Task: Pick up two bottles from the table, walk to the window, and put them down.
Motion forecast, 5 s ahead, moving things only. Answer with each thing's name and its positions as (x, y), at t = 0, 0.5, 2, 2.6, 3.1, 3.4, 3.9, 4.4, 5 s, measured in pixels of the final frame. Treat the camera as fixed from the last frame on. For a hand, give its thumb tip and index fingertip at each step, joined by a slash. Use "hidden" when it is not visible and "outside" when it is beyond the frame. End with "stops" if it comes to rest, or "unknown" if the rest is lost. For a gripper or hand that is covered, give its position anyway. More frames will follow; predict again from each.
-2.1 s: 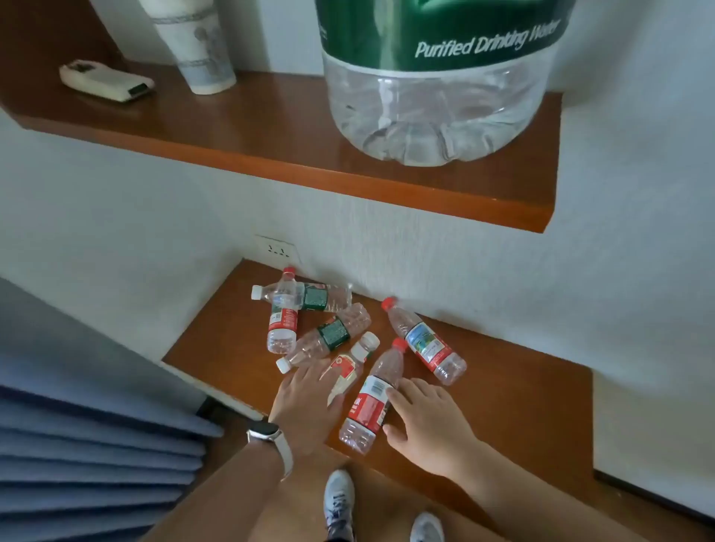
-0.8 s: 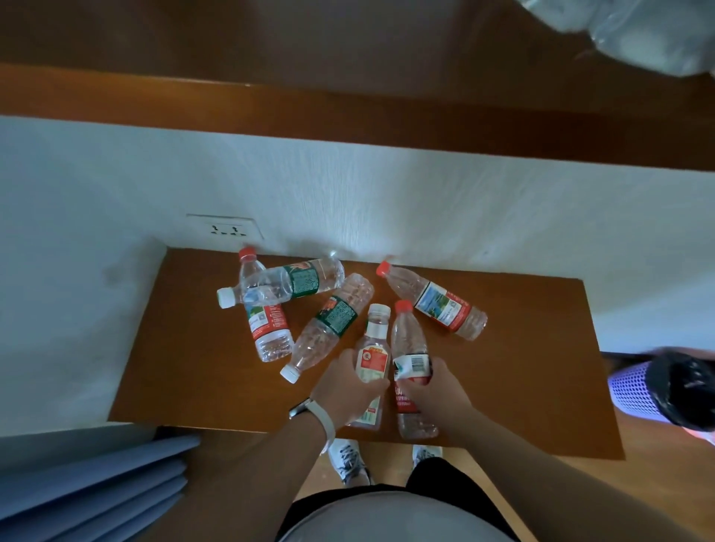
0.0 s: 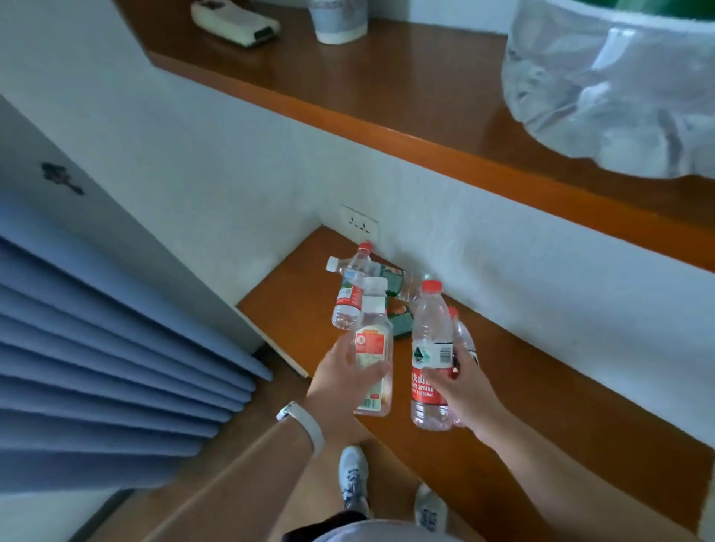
square clear bottle with white cap and orange label: (372, 349) (279, 392) outside outside outside outside outside outside outside
clear water bottle with red cap and red label: (431, 356) (344, 371) outside outside outside outside outside outside outside
left hand: (390, 357)/(366, 332) (300, 401)/(276, 382) outside outside outside outside outside outside outside
right hand: (415, 370)/(430, 340) (333, 392)/(343, 356) outside outside outside outside outside outside outside

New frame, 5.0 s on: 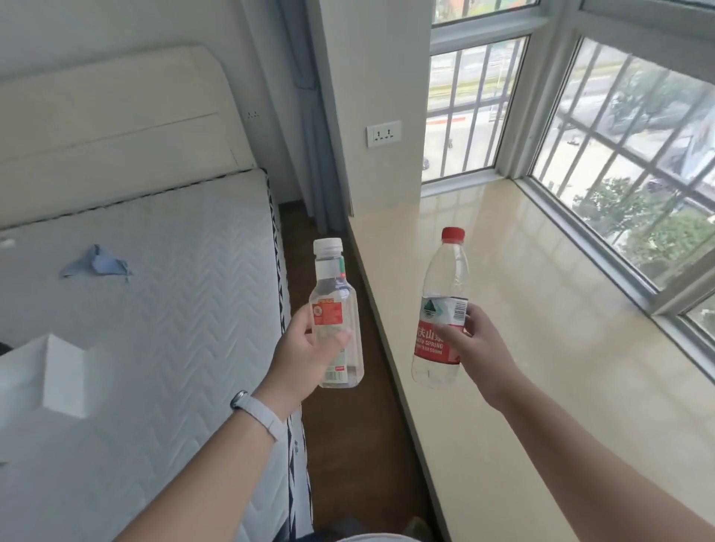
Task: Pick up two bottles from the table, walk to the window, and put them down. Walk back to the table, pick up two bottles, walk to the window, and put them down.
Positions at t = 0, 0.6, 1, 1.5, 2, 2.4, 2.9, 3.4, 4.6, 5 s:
square clear bottle with white cap and orange label: (334, 316) (278, 236) (268, 205) (319, 170) (384, 137) (414, 141) (418, 160) (428, 196) stops
clear water bottle with red cap and red label: (441, 311) (356, 238) (339, 207) (378, 175) (425, 145) (448, 152) (438, 177) (445, 204) stops
left hand: (345, 328)/(337, 307) (285, 246)/(282, 234) (274, 215)/(272, 204) (324, 176)/(324, 170) (384, 150)/(387, 135) (410, 154)/(416, 137) (412, 171)/(423, 156) (421, 206)/(430, 192) (411, 201)/(417, 192) (408, 176)/(419, 175)
right hand: (433, 323)/(441, 307) (351, 248)/(360, 239) (332, 217)/(344, 210) (373, 183)/(383, 181) (417, 151)/(427, 154) (438, 163)/(452, 161) (425, 186)/(444, 187) (431, 212)/(449, 212) (428, 224)/(452, 226) (433, 194)/(451, 196)

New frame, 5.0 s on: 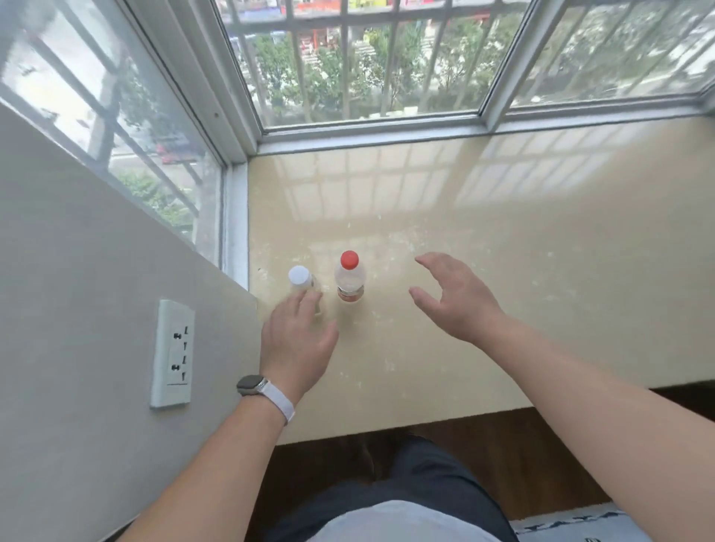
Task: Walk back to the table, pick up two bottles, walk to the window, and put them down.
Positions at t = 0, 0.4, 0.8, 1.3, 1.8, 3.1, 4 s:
left hand: (330, 322)/(319, 298) (447, 300)/(430, 265) (694, 318)/(654, 267) outside outside outside outside
right hand: (415, 288)/(418, 258) (531, 313)/(536, 270) outside outside outside outside outside

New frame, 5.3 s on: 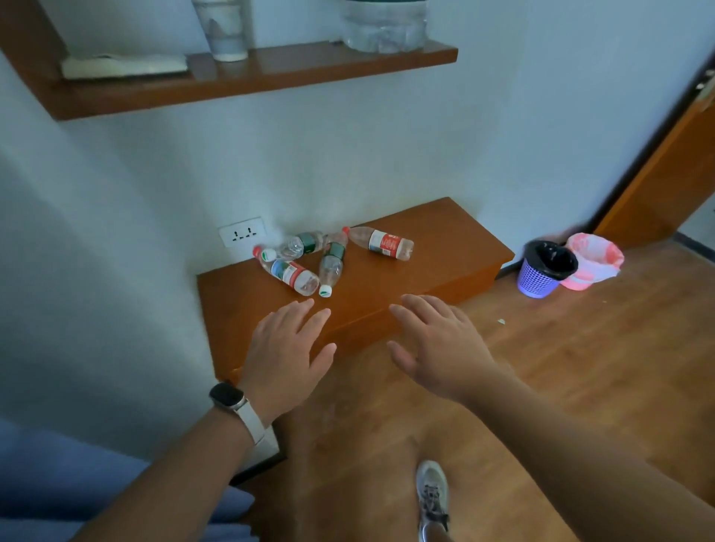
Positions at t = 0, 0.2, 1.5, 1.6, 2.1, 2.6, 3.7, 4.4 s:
clear water bottle with white cap and green label: (333, 260) (333, 260) (333, 260) (333, 260) (336, 259) (336, 263) (302, 278) outside
clear water bottle with red cap and red label: (381, 242) (381, 242) (381, 242) (381, 242) (376, 242) (381, 248) (326, 232) (295, 440)
left hand: (336, 343)/(323, 315) (368, 304)/(354, 281) (350, 239)/(339, 232) (345, 242)/(334, 238) (345, 248)/(330, 244) (350, 248)/(336, 247) (321, 249)/(294, 259) outside
right hand: (385, 341)/(388, 304) (407, 290)/(404, 261) (392, 229)/(392, 218) (390, 230)/(392, 218) (379, 236)/(382, 228) (381, 243)/(383, 240) (345, 229)/(325, 221) (341, 443)/(298, 433)

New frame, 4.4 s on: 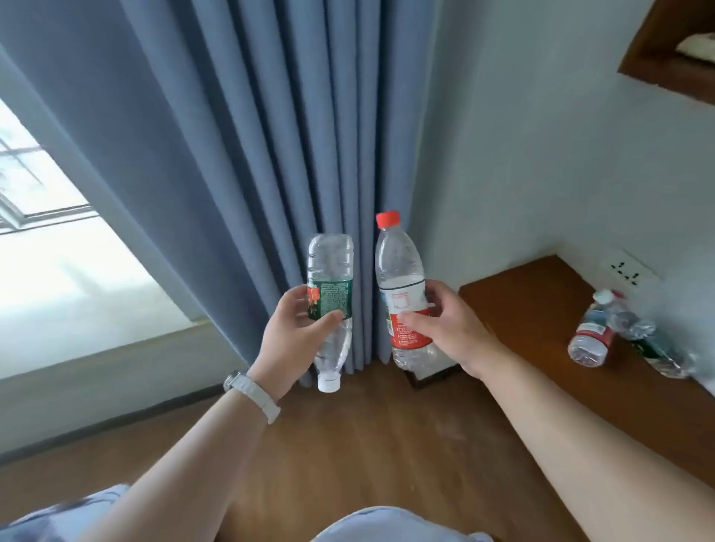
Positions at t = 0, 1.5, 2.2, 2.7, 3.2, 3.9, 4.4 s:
clear water bottle with white cap and green label: (330, 306) outside outside outside outside outside outside
clear water bottle with red cap and red label: (403, 295) (33, 240) outside outside outside outside outside
left hand: (338, 313)/(320, 289) outside outside outside outside outside outside
right hand: (399, 316)/(406, 289) (42, 253)/(39, 243) outside outside outside outside outside

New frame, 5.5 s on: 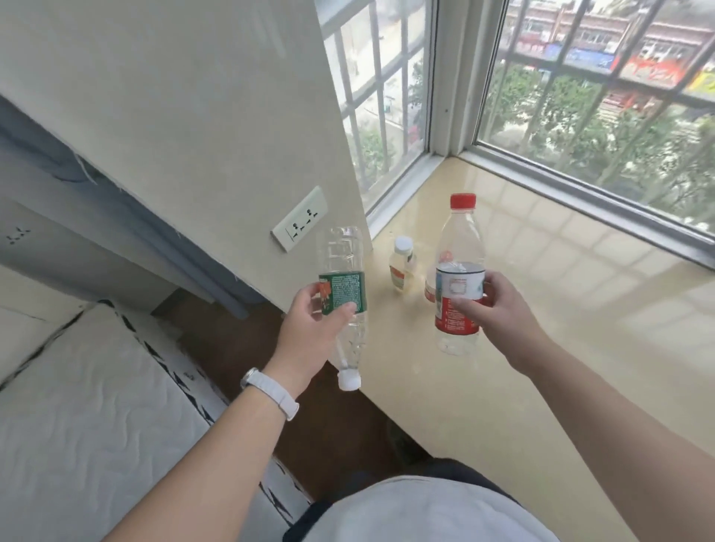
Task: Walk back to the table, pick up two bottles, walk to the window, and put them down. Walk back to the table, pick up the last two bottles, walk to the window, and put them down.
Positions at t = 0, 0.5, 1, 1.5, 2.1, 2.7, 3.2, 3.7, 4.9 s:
clear water bottle with white cap and green label: (344, 303) (381, 302) (393, 327) (401, 320) (400, 311) hidden hidden hidden hidden
clear water bottle with red cap and red label: (459, 278) (498, 281) (483, 281) (467, 284) (471, 289) (471, 289) (471, 289) (471, 289) hidden
left hand: (351, 305)/(334, 284) (387, 303)/(377, 284) (398, 329)/(393, 313) (399, 332)/(402, 312) (393, 319)/(395, 296) (413, 317)/(432, 304) (527, 403)/(560, 377) outside unknown
right hand: (450, 299)/(462, 278) (483, 310)/(498, 290) (468, 307)/(492, 294) (456, 302)/(482, 296) (456, 321)/(494, 308) (489, 361)/(517, 348) (612, 505)/(647, 490) outside unknown

